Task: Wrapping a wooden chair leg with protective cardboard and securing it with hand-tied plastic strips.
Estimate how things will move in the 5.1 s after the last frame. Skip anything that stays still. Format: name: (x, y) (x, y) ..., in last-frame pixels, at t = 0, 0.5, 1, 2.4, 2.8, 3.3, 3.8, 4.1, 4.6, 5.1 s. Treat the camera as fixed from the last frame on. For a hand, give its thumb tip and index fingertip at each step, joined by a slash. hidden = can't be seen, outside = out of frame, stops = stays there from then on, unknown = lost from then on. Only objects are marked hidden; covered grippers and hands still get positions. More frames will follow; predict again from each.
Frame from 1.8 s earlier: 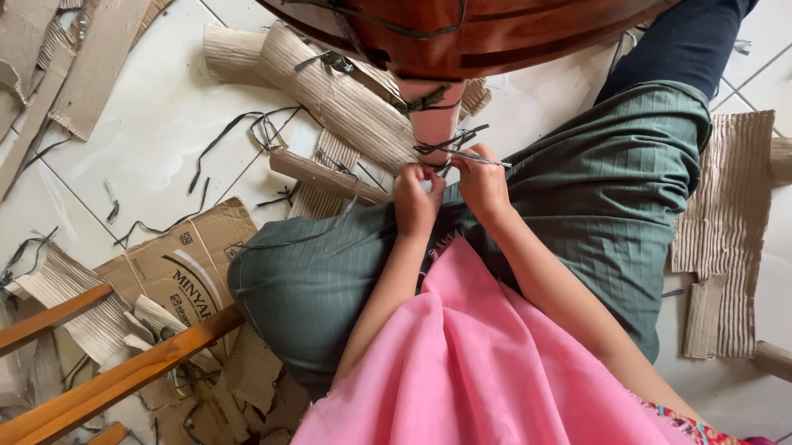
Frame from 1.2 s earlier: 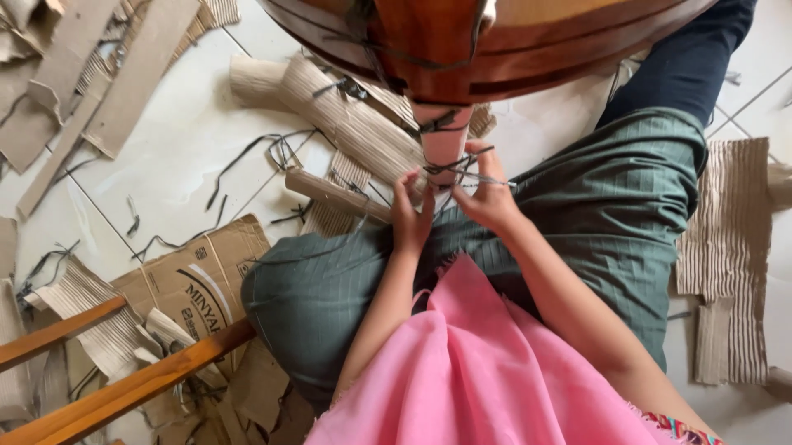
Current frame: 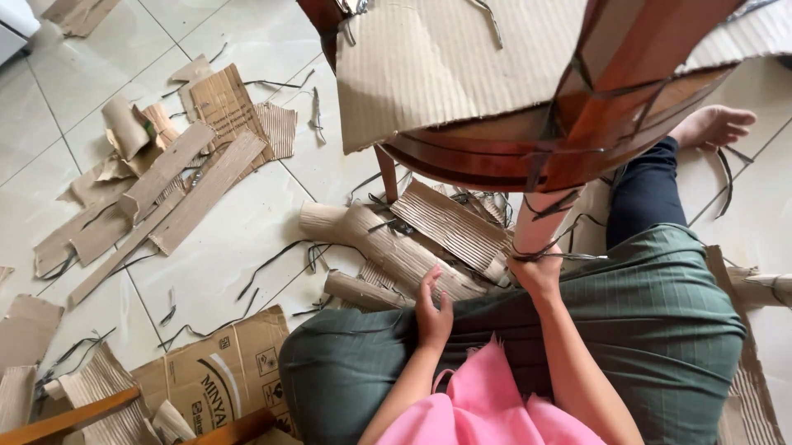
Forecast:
dark red wooden chair: (532, 111) (547, 105) (566, 106) (473, 122) (485, 139) (510, 127) (498, 155) (487, 185) stops
corrugated cardboard sheet: (450, 226) (450, 226) (450, 226) (450, 226) (450, 226) (450, 226) (500, 316) (469, 335) (310, 365) (252, 338)
left hand: (443, 294)/(439, 272) (451, 284)/(456, 270) (445, 268)/(443, 250) (411, 241)/(396, 233) (427, 242)/(409, 238) (448, 233)/(422, 229) (459, 282)/(415, 269) (442, 311)/(426, 296) (318, 331)/(300, 300) (267, 312)/(259, 275)
right hand: (514, 254)/(522, 256) (545, 248)/(558, 241) (570, 246)/(583, 230) (557, 220)/(571, 207) (590, 203)/(598, 191) (496, 232)/(505, 236) (498, 300)/(495, 285) (502, 290)/(499, 280) (396, 317)/(390, 311) (385, 306)/(374, 299)

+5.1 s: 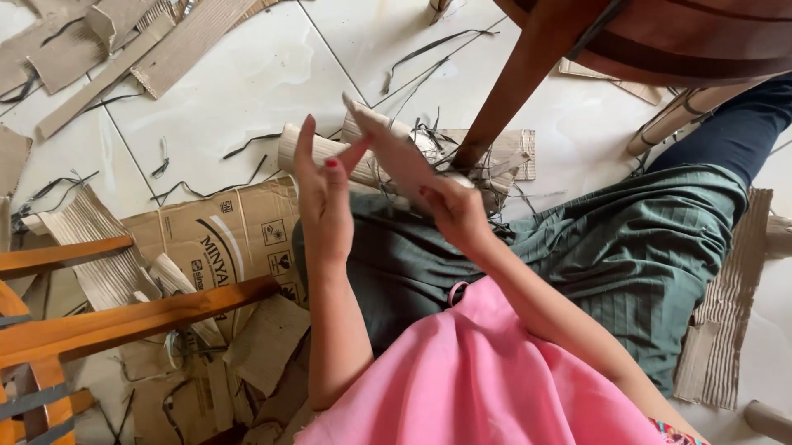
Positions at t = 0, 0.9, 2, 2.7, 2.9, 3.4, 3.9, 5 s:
corrugated cardboard sheet: (394, 155) (484, 92) (497, 119) (502, 122) (507, 111) (508, 111) (507, 102) (514, 84)
left hand: (338, 158)/(312, 118) (442, 188)/(439, 178) (444, 184)/(437, 166) (464, 169)/(449, 139) (464, 160)/(453, 136) (467, 157)/(441, 136) (467, 150)/(467, 131) (537, 97)/(516, 70)
right hand: (429, 192)/(419, 182) (487, 162)/(481, 156) (502, 156)/(499, 159) (492, 163)/(501, 147) (494, 161)/(502, 147) (494, 156)/(516, 162) (481, 161)/(498, 138) (479, 139)/(501, 127)

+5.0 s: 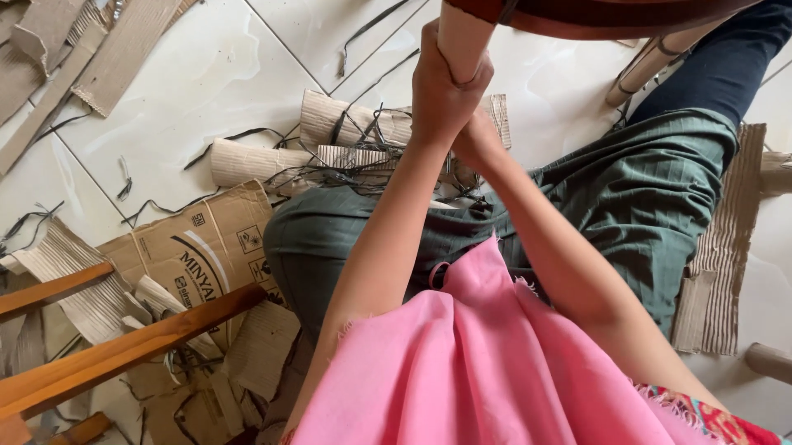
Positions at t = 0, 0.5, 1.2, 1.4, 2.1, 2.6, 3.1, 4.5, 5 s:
corrugated cardboard sheet: (463, 47) (470, 18) (464, 31) (463, 33) (466, 41) (462, 52) (456, 54) (403, 71) (427, 125)
black plastic strip: hidden (459, 154) (536, 85) (545, 89) (497, 57) (495, 66) (505, 76) (422, 59) (412, 69)
left hand: (485, 61)/(457, 33) (482, 55)/(454, 35) (477, 60)/(450, 30) (478, 59)/(451, 29) (478, 61)/(459, 28) (488, 68)/(459, 8) (483, 66)/outside (432, 63)/(440, 59) (429, 50)/(446, 42)
right hand: (437, 112)/(460, 95) (443, 156)/(456, 153) (543, 125)/(550, 134) (550, 127)/(554, 136) (507, 86)/(514, 86) (513, 110)/(523, 106) (508, 127)/(518, 137) (431, 77)/(421, 90) (418, 104)/(379, 75)

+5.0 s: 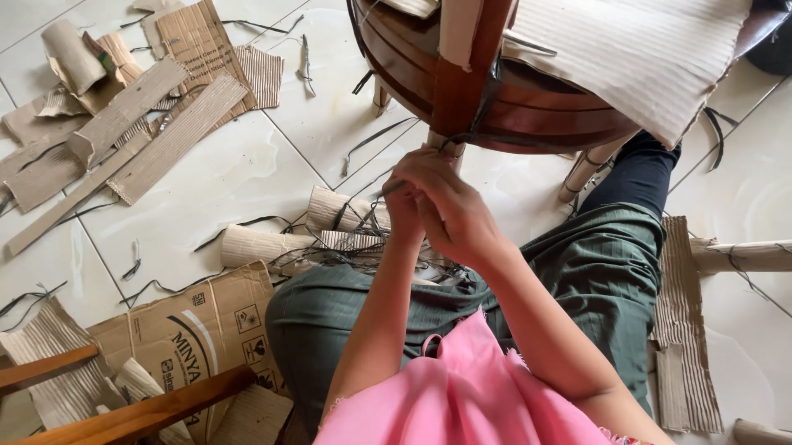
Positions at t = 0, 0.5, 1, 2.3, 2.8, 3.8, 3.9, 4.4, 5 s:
black plastic strip: (415, 171) (429, 165) (419, 172) (438, 164) (447, 164) (442, 150) (440, 151) (453, 161) (453, 164)
left hand: (425, 160)/(436, 155) (435, 156)/(447, 160) (438, 163)/(439, 166) (440, 165)/(438, 167) (431, 158)/(433, 163) (418, 133)/(419, 135) (419, 130)/(424, 133) (473, 190)/(475, 197) (436, 167)/(437, 155)
right hand: (422, 192)/(397, 172) (465, 159)/(449, 159) (451, 159)/(450, 162) (473, 169)/(478, 161) (497, 184)/(499, 184) (475, 165)/(479, 174) (471, 164)/(475, 173) (464, 162)/(461, 169) (457, 159)/(460, 169)

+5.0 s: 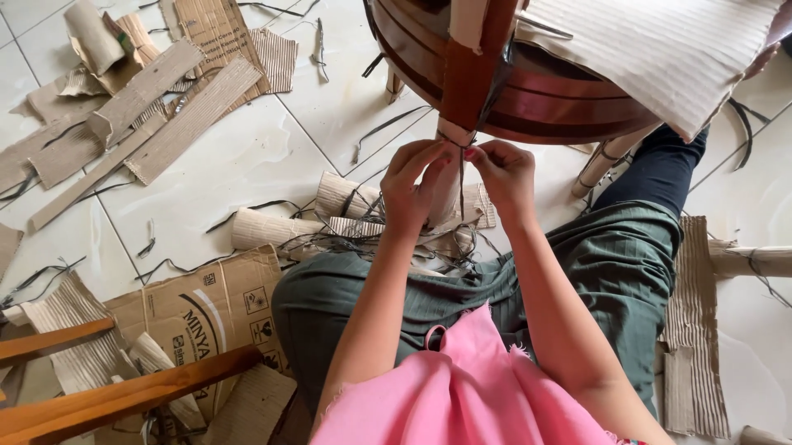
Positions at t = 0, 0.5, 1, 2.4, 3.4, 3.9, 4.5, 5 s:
left hand: (444, 156)/(445, 144) (462, 153)/(469, 156) (477, 152)/(473, 149) (466, 160)/(461, 142) (463, 167)/(465, 164) (430, 143)/(432, 150) (396, 206)/(392, 187) (416, 279)/(418, 278)
right hand: (466, 149)/(469, 159) (465, 149)/(467, 157) (477, 153)/(481, 154) (482, 153)/(497, 158) (474, 163)/(468, 170) (494, 153)/(494, 154) (479, 212)/(502, 196) (426, 250)/(427, 232)

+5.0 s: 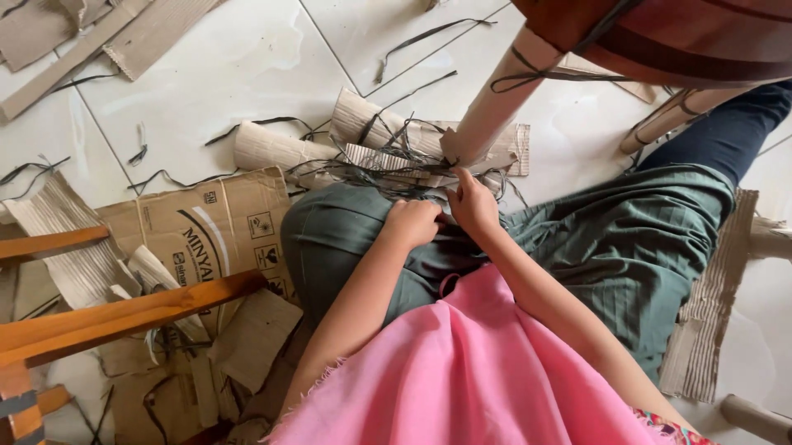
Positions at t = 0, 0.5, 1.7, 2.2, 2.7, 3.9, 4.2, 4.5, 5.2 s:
black plastic strip: hidden (450, 185) (553, 147) (593, 131) (579, 155) (535, 100) (530, 114) (514, 124) (501, 133)
left hand: (436, 222)/(437, 220) (457, 177)/(444, 162) (458, 217)/(454, 213) (452, 224)/(455, 217) (452, 224)/(456, 217) (477, 97)/(479, 73) (444, 99)/(451, 92) (464, 137)/(464, 139) (496, 140)/(497, 135)
right hand: (450, 191)/(454, 172) (460, 215)/(463, 212) (570, 164)/(553, 169) (576, 160)/(570, 150) (586, 156)/(587, 151) (521, 99)/(525, 93) (521, 107)/(525, 103) (522, 130)/(525, 124) (520, 166)/(494, 160)

